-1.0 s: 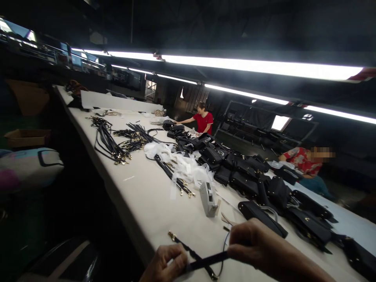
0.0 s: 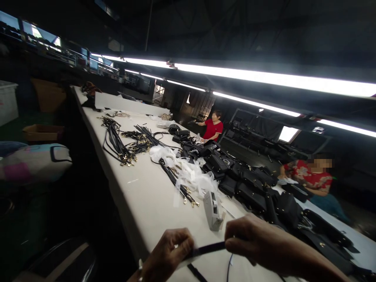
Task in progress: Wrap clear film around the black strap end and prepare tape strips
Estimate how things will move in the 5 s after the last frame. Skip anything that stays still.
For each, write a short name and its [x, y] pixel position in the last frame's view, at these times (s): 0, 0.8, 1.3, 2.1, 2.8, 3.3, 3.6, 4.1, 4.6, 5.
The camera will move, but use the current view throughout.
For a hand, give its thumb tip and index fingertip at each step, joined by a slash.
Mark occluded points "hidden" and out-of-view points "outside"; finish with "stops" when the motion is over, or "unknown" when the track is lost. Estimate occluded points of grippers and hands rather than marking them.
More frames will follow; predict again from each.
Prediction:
black strap with clear film sleeve: [207, 249] [217, 238] [225, 240] [208, 222] [215, 226] [209, 263] [242, 234] outside [241, 240] [225, 235]
left hand: [196, 237]/[189, 255] [209, 235]/[207, 249] [225, 262]/[229, 276] [210, 215]/[202, 211] [216, 246]/[214, 249] [205, 260]/[199, 272] [229, 281]/outside outside [220, 267]/[219, 268] [223, 270]/outside
right hand: [228, 246]/[229, 250] [234, 239]/[229, 250] unknown

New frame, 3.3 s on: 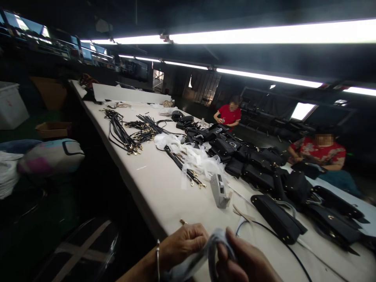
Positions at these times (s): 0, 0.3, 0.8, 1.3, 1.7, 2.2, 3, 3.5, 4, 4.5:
black strap with clear film sleeve: [215, 241] [249, 215] [234, 270] [249, 220] [231, 215] [229, 269] [254, 280] [220, 221] [224, 219] [223, 218]
left hand: [211, 239]/[206, 248] [236, 258]/[235, 262] [232, 258]/[224, 258] [227, 244]/[226, 244] [229, 247]/[237, 272] [218, 277]/[214, 270] outside/[250, 266] [222, 235]/[222, 231] [224, 226]/[220, 229] [222, 224]/[225, 221]
right hand: [226, 227]/[216, 259] [252, 215]/[240, 206] [239, 272]/outside [274, 220]/[251, 208] [227, 228]/[222, 219] outside outside [225, 231]/[223, 230] [233, 216]/[231, 218] [247, 213]/[248, 217]

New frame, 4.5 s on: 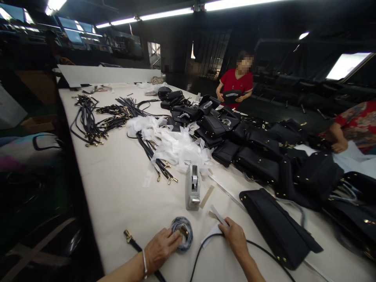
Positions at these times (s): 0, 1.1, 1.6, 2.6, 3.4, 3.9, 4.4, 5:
black strap with clear film sleeve: [182, 233] [198, 257] [196, 260] [195, 257] [195, 265] [180, 235] [154, 201] [156, 195]
brown paper strip: [220, 218] [189, 241] [201, 273] [186, 248] [187, 256] [179, 234] [158, 203] [162, 194]
left hand: [176, 244]/[183, 238] [192, 275]/[193, 246] [190, 281]/[192, 262] [182, 260]/[187, 269] outside/[192, 264] [169, 242]/[174, 236] [152, 200]/[153, 200] [153, 189]/[157, 190]
right hand: [222, 224]/[223, 229] [198, 265]/[192, 265] [204, 279]/[193, 269] [192, 267]/[191, 259] [190, 274]/[187, 259] [171, 243]/[172, 237] [193, 193]/[196, 195] [194, 200]/[196, 206]

